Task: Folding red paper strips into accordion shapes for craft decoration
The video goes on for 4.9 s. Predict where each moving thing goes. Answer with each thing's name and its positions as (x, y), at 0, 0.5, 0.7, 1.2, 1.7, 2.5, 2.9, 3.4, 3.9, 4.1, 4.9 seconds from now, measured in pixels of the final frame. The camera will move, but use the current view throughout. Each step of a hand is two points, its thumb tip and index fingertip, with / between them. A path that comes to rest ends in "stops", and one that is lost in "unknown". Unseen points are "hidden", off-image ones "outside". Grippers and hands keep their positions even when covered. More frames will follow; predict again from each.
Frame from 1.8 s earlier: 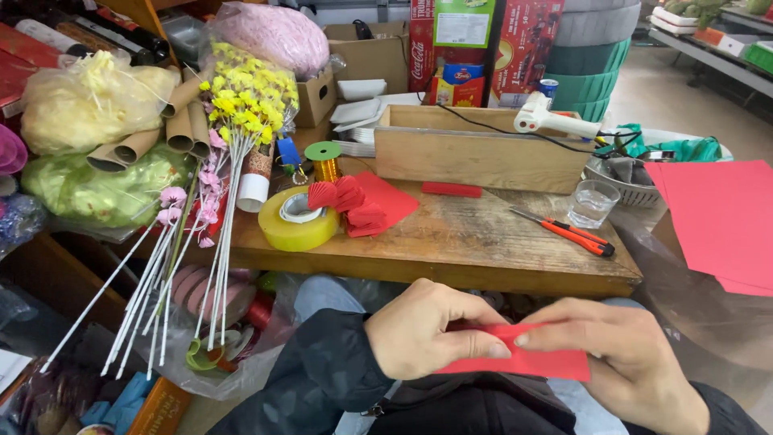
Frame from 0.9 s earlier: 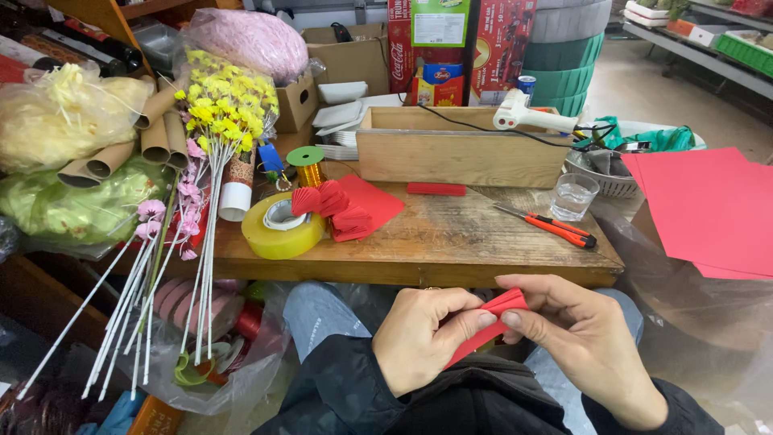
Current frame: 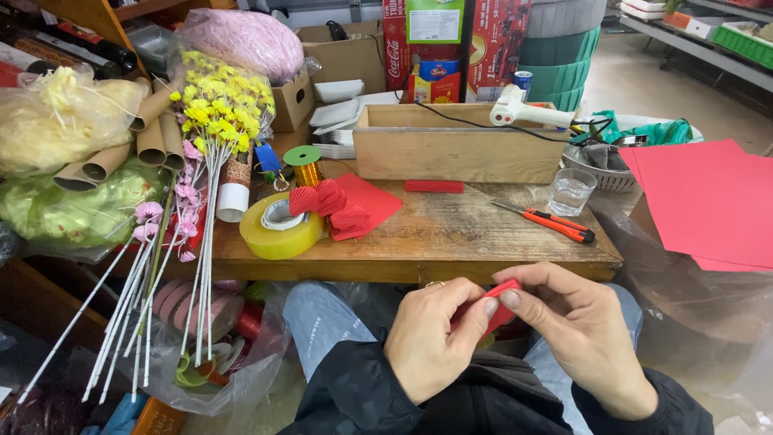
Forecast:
long red pleated paper strip: (493, 309) (502, 312) (505, 311) (477, 280) (471, 309) (478, 340) (483, 351) (440, 297) (480, 282) (477, 266) (457, 274)
left hand: (492, 304)/(482, 316) (500, 303)/(488, 319) (505, 299)/(493, 313) (448, 282)/(441, 267) (467, 268)/(460, 274) (487, 284)/(461, 307) (479, 259)/(444, 294) (431, 227)/(431, 242) (417, 241)/(428, 241) (467, 293)/(455, 252) (462, 283)/(455, 284)
right hand: (505, 299)/(496, 282) (508, 290)/(501, 288) (517, 282)/(513, 279) (554, 283)/(551, 271) (481, 307)/(463, 306) (479, 312)/(473, 330) (481, 316)/(474, 337) (474, 355)/(472, 374) (511, 304)/(508, 283) (521, 283)/(513, 281) (486, 304)/(489, 281)

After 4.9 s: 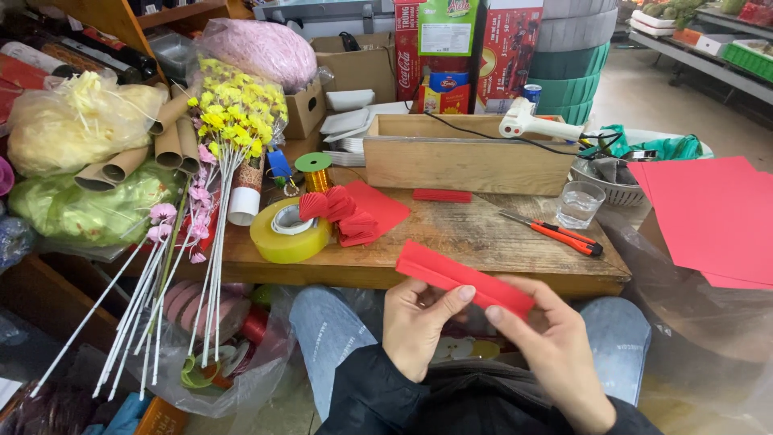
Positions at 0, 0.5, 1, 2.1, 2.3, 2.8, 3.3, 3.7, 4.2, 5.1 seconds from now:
long red pleated paper strip: (465, 280) (484, 284) (480, 289) (492, 311) (496, 319) (500, 336) (507, 351) (498, 330) (491, 335) (479, 349)
left hand: (470, 289)/(464, 291) (463, 299)/(469, 271) (456, 301)/(447, 278) (469, 320)/(465, 309) (456, 328)/(457, 315) (414, 339)/(421, 337) (508, 363)/(509, 343) (503, 337)/(495, 348) (499, 331)/(499, 346) (501, 314)/(498, 339)
right hand: (494, 311)/(498, 288) (500, 294)/(516, 250) (536, 293)/(562, 232) (521, 326)/(523, 311) (542, 330)/(538, 320) (571, 346)/(558, 340) (543, 356)/(523, 348) (526, 327)/(519, 280) (521, 311)/(510, 282) (499, 309)/(490, 288)

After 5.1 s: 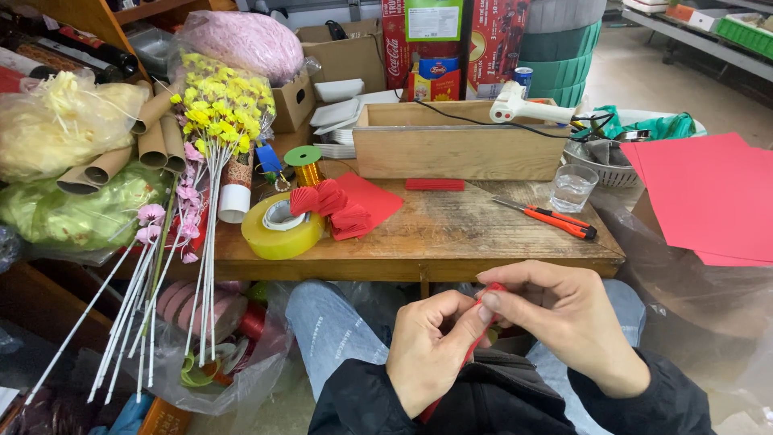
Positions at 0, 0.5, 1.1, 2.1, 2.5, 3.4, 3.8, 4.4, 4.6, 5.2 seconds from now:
long red pleated paper strip: (471, 342) (484, 322) (469, 294) (482, 336) (490, 345) (502, 354) (452, 314) (457, 291) (474, 276) (452, 280)
left hand: (492, 306)/(489, 331) (495, 307)/(494, 327) (453, 313)/(449, 290) (465, 300)/(460, 286) (472, 286)/(467, 296) (471, 286)/(474, 298) (442, 263)/(433, 270) (395, 235)/(417, 258) (403, 271)/(422, 240) (455, 283)/(448, 283)
right hand: (490, 301)/(481, 280) (518, 269)/(509, 258) (534, 267)/(521, 252) (477, 317)/(459, 323) (480, 313)/(465, 331) (484, 315)/(482, 353) (478, 361)/(471, 371) (513, 332)/(495, 305) (536, 314)/(512, 292) (496, 317)/(481, 300)

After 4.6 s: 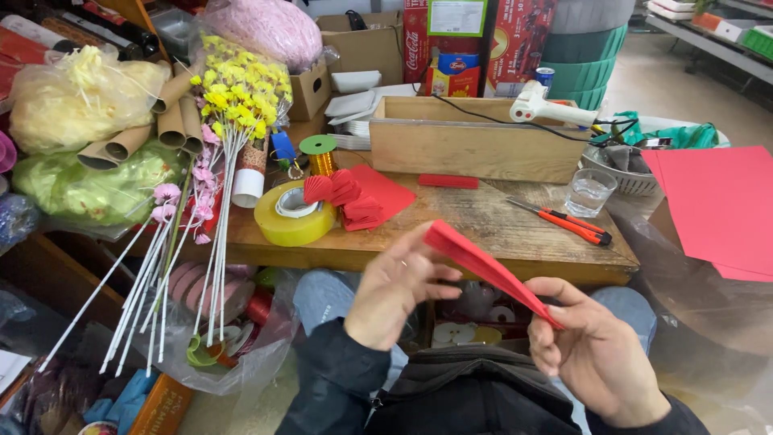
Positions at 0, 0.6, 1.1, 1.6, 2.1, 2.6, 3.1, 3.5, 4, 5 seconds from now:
long red pleated paper strip: (492, 271) (468, 274) (471, 272) (481, 255) (480, 249) (470, 243) (467, 248) (468, 256) stops
left hand: (422, 260)/(441, 232) (471, 277)/(464, 277) (474, 294)/(465, 273) (461, 258)/(462, 254) (457, 253)/(459, 252) (459, 245)/(465, 243) (456, 249)/(457, 250) (463, 261)/(462, 253) (449, 255)/(444, 253) (437, 252)/(435, 252)
right hand: (552, 313)/(528, 290) (511, 313)/(496, 296) (521, 297)/(512, 289) (497, 261)/(492, 238) (503, 255)/(497, 250) (483, 247)/(477, 245) (475, 249)/(475, 250) (475, 258)/(475, 256) (493, 256)/(497, 258) (495, 254)/(500, 256)

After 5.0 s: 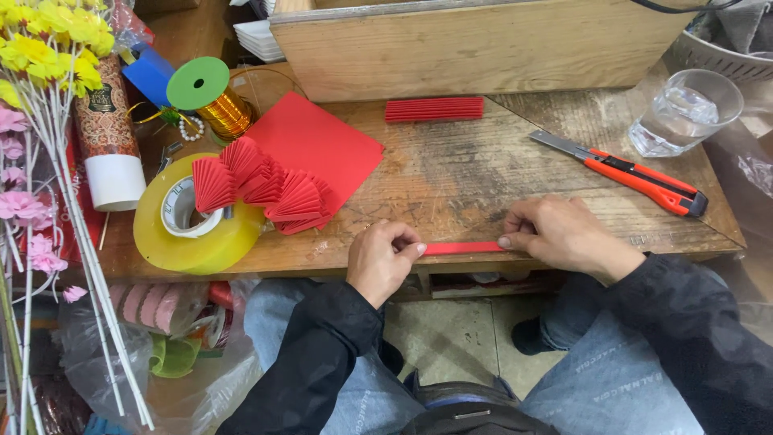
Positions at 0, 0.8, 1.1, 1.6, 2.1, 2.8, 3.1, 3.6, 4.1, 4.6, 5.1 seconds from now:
long red pleated paper strip: (463, 248) (456, 243) (476, 273) (495, 342) (515, 366) (509, 367) (503, 365) (508, 360) (505, 353) (508, 369) (483, 329)
left hand: (422, 250)/(419, 249) (428, 260)/(420, 247) (432, 272)/(434, 232) (486, 306)/(488, 310) (507, 323)/(510, 326) (502, 320)/(502, 333) (500, 318)/(498, 329) (503, 321)/(507, 313) (501, 290)/(493, 301) (497, 281)/(495, 292) (475, 257)/(472, 268)
right hand: (506, 242)/(514, 241) (482, 263)/(478, 223) (473, 279)/(459, 280) (523, 291)/(490, 275) (518, 292)/(484, 284) (506, 288)/(486, 287) (502, 308)/(476, 288) (508, 308)/(488, 283) (497, 315)/(474, 304) (499, 341)/(489, 335) (490, 400)/(488, 394)

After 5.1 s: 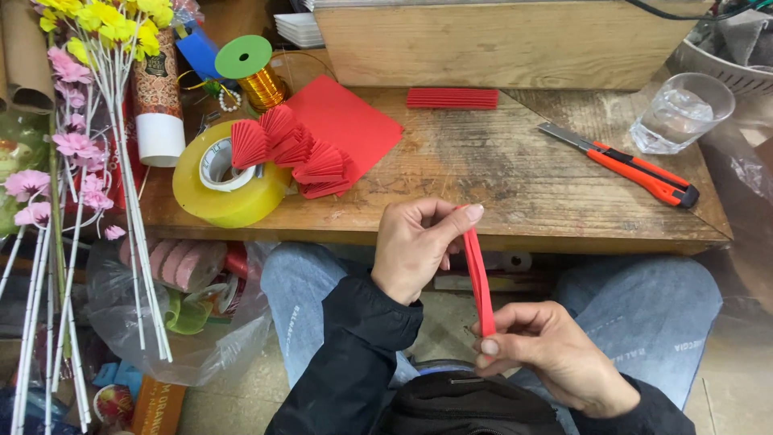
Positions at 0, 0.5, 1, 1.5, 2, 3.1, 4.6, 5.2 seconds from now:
long red pleated paper strip: (479, 278) (480, 279) (476, 280) (476, 274) (479, 266) (451, 251) (452, 255) (479, 235)
left hand: (478, 208)/(474, 221) (489, 242)/(478, 252) (489, 247)/(477, 257) (485, 239)/(475, 249) (501, 269)/(488, 256) (466, 250)/(457, 244) (476, 251)/(493, 252) (464, 241)/(462, 230)
right hand: (481, 346)/(479, 343) (500, 290)/(467, 295) (472, 303)/(457, 294) (482, 320)/(461, 297) (484, 313)/(468, 289) (511, 292)/(513, 272) (517, 287)/(528, 258) (534, 277)/(554, 252)

